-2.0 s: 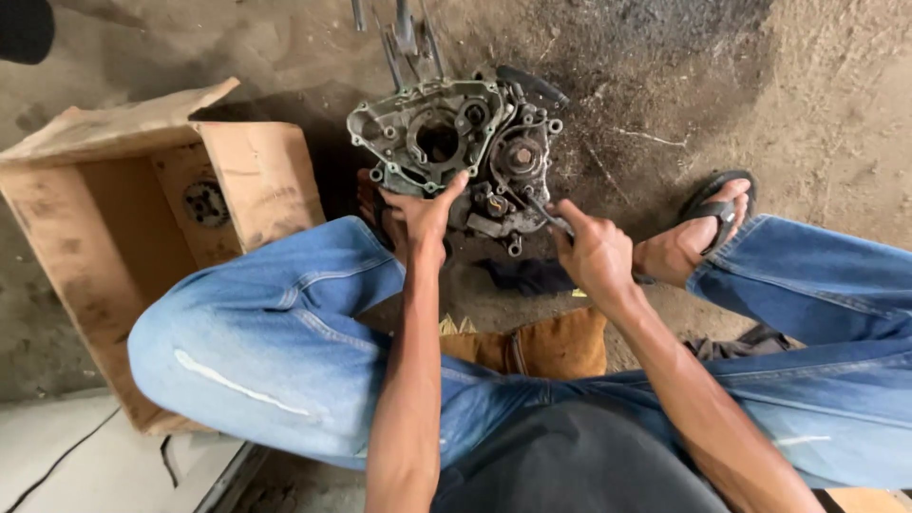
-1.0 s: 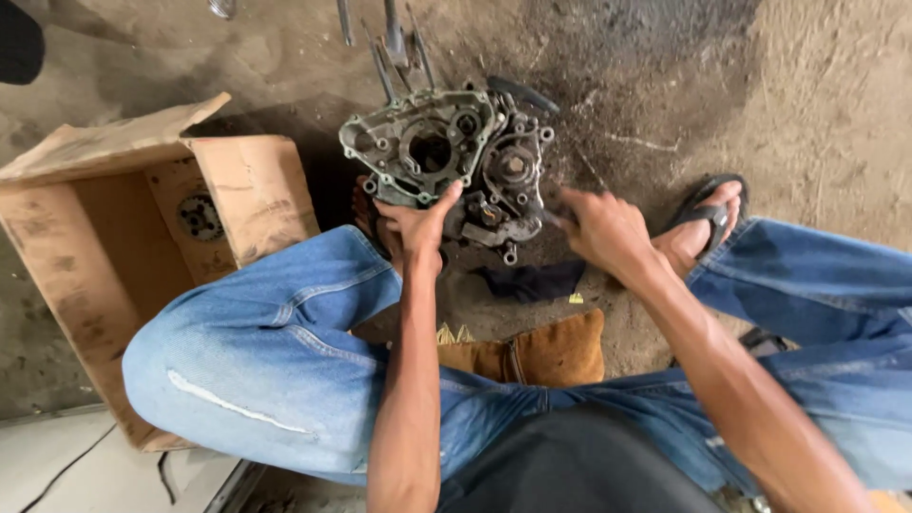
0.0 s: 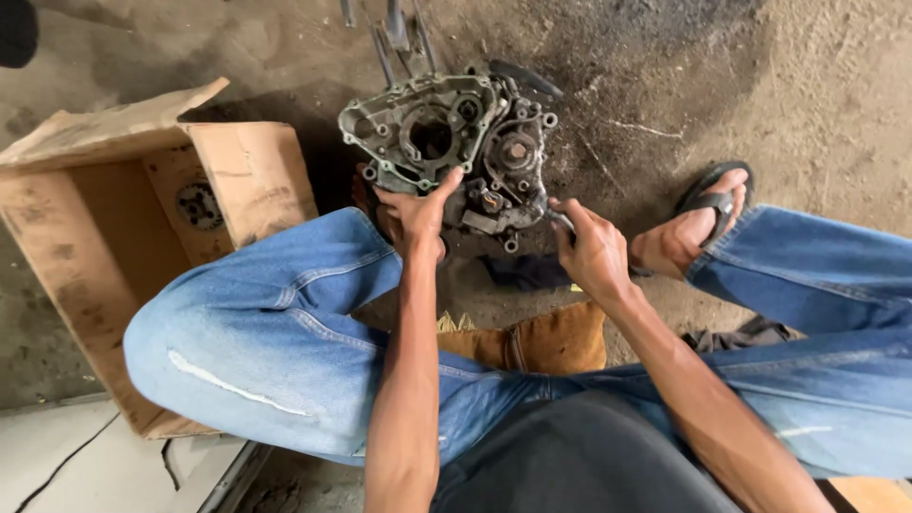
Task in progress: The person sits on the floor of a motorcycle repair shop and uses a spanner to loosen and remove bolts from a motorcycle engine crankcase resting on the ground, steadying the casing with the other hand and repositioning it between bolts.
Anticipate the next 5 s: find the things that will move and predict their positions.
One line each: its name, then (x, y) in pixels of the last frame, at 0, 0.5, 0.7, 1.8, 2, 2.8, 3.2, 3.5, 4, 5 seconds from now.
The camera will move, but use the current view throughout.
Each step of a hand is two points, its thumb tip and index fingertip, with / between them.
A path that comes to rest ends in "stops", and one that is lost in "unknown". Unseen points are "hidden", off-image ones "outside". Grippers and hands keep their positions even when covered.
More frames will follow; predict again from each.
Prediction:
slim metal spanner: (559, 218) (553, 229) (558, 221) (555, 212) (555, 210) (555, 213) (553, 214) (545, 204) (548, 218) (547, 207)

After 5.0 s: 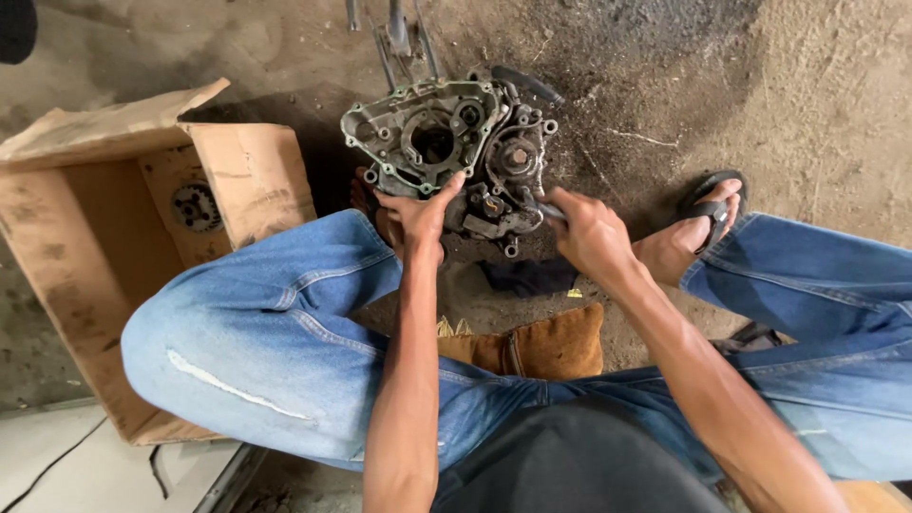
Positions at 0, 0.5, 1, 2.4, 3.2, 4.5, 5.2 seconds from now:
slim metal spanner: (550, 211) (556, 234) (551, 239) (525, 203) (560, 207) (546, 188) (532, 205)
left hand: (461, 177)/(373, 198) (457, 178)/(372, 191) (450, 180)/(379, 179) (445, 193)/(377, 187) (455, 178)/(382, 175) (462, 181)/(377, 196) (461, 185)/(378, 205)
right hand: (556, 214)/(553, 201) (557, 252)/(547, 226) (559, 242)/(554, 226) (529, 215)/(542, 211) (556, 224)/(575, 220) (547, 204)/(547, 191) (535, 200)/(534, 188)

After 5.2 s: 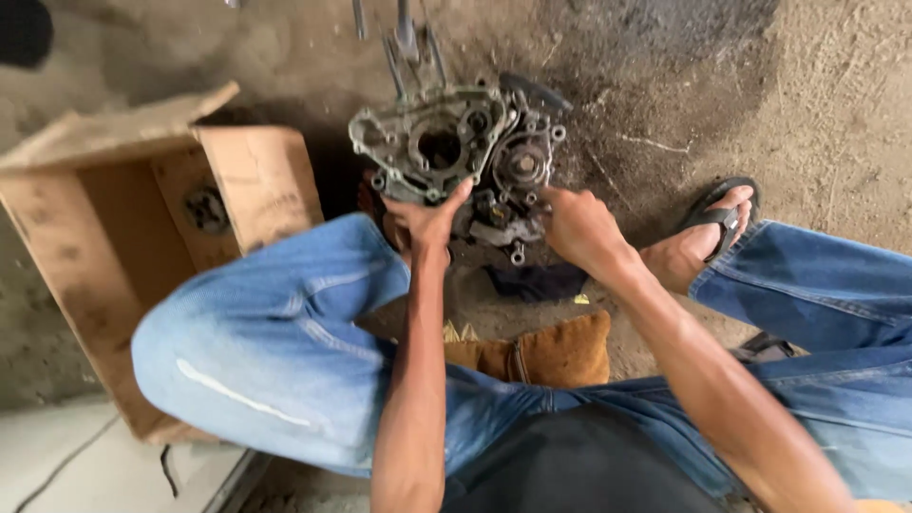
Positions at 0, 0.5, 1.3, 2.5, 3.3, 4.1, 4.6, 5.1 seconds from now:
slim metal spanner: (539, 207) (531, 202) (518, 166) (554, 205) (543, 207) (550, 222) (545, 208) (540, 206)
right hand: (542, 201)/(541, 189) (534, 205)/(524, 181) (525, 179)/(521, 162) (559, 222)/(547, 202) (551, 218)/(548, 205) (555, 236)/(555, 219) (548, 220)/(541, 201) (543, 214)/(556, 193)

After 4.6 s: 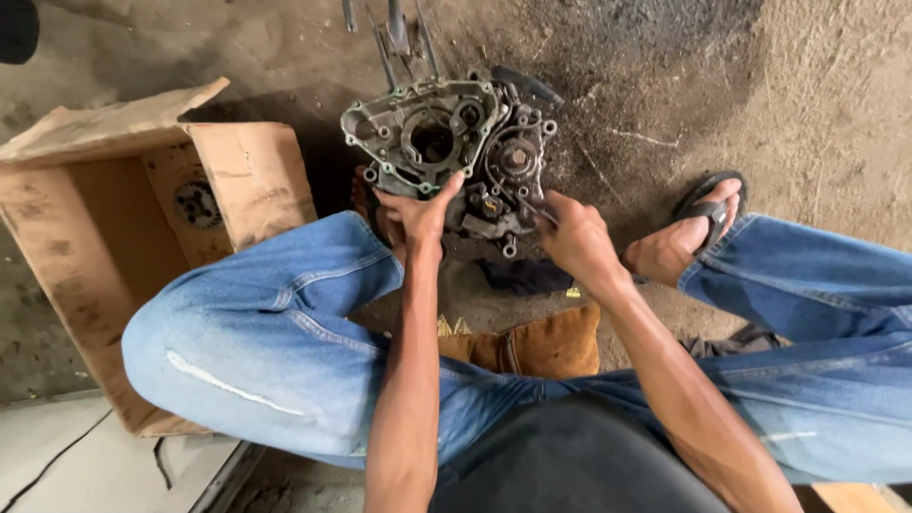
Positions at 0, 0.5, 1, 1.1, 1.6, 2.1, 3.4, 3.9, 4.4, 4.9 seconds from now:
slim metal spanner: (540, 211) (535, 208) (577, 234) (579, 217) (548, 232) (551, 238) (540, 254) (561, 229) (565, 237) (574, 225)
right hand: (543, 223)/(536, 204) (538, 216)/(550, 196) (566, 234)/(567, 211) (575, 223)/(579, 201) (549, 229)/(544, 215) (556, 232)/(551, 215) (544, 255)/(540, 240) (570, 232)/(569, 213) (576, 250)/(573, 250) (590, 232)/(582, 237)

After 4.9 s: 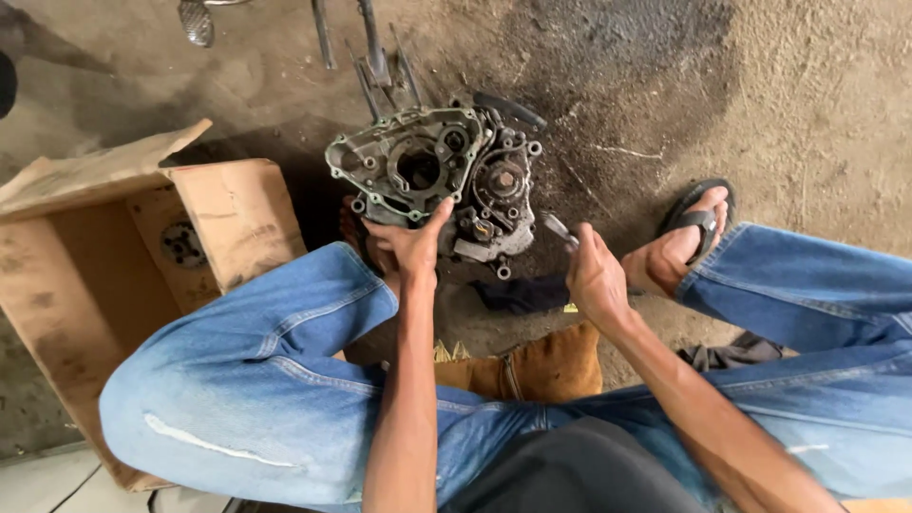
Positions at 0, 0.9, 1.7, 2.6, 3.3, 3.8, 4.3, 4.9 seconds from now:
slim metal spanner: (566, 237) (547, 237) (571, 218) (545, 235) (549, 233) (547, 220) (555, 222) (556, 209)
left hand: (447, 205)/(362, 220) (446, 198)/(360, 216) (443, 201)/(358, 220) (441, 207)/(359, 229) (453, 204)/(374, 229) (444, 206)/(410, 223) (450, 203)/(432, 209) (465, 210)/(369, 230)
right hand: (583, 242)/(575, 248) (557, 238)/(550, 220) (579, 218)/(579, 205) (540, 236)/(539, 218) (550, 238)/(551, 229) (552, 227)/(556, 215) (558, 223)/(556, 209) (555, 211)/(560, 193)

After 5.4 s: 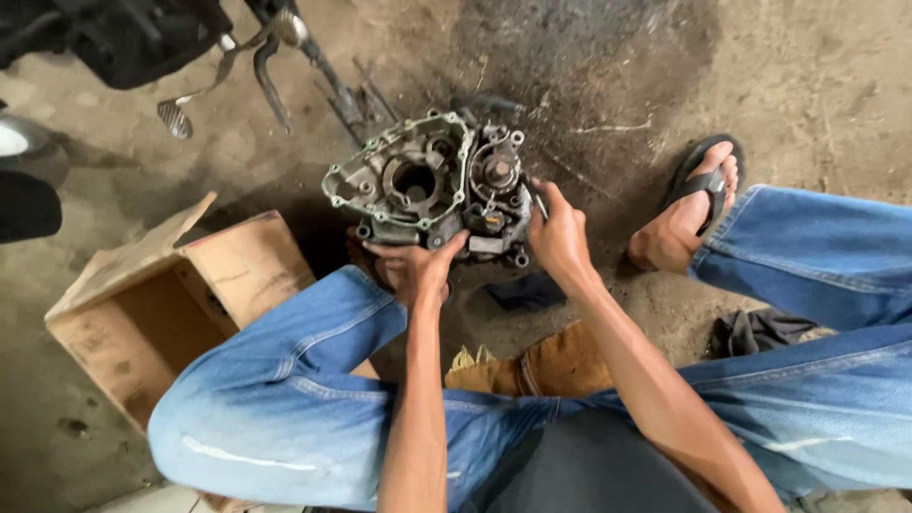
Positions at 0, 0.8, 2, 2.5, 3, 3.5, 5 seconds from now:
slim metal spanner: (537, 201) (544, 200) (525, 206) (525, 204) (521, 210) (522, 208) (532, 227)
left hand: (463, 235)/(378, 258) (458, 234)/(359, 249) (457, 239)/(382, 247) (458, 241)/(359, 255) (456, 243)/(358, 257) (460, 237)/(374, 254) (456, 239)/(359, 257)
right hand: (537, 211)/(536, 186) (546, 211)/(550, 191) (531, 220)/(522, 201) (532, 221)/(525, 205) (538, 231)/(519, 203) (538, 233)/(520, 204) (550, 232)/(538, 229)

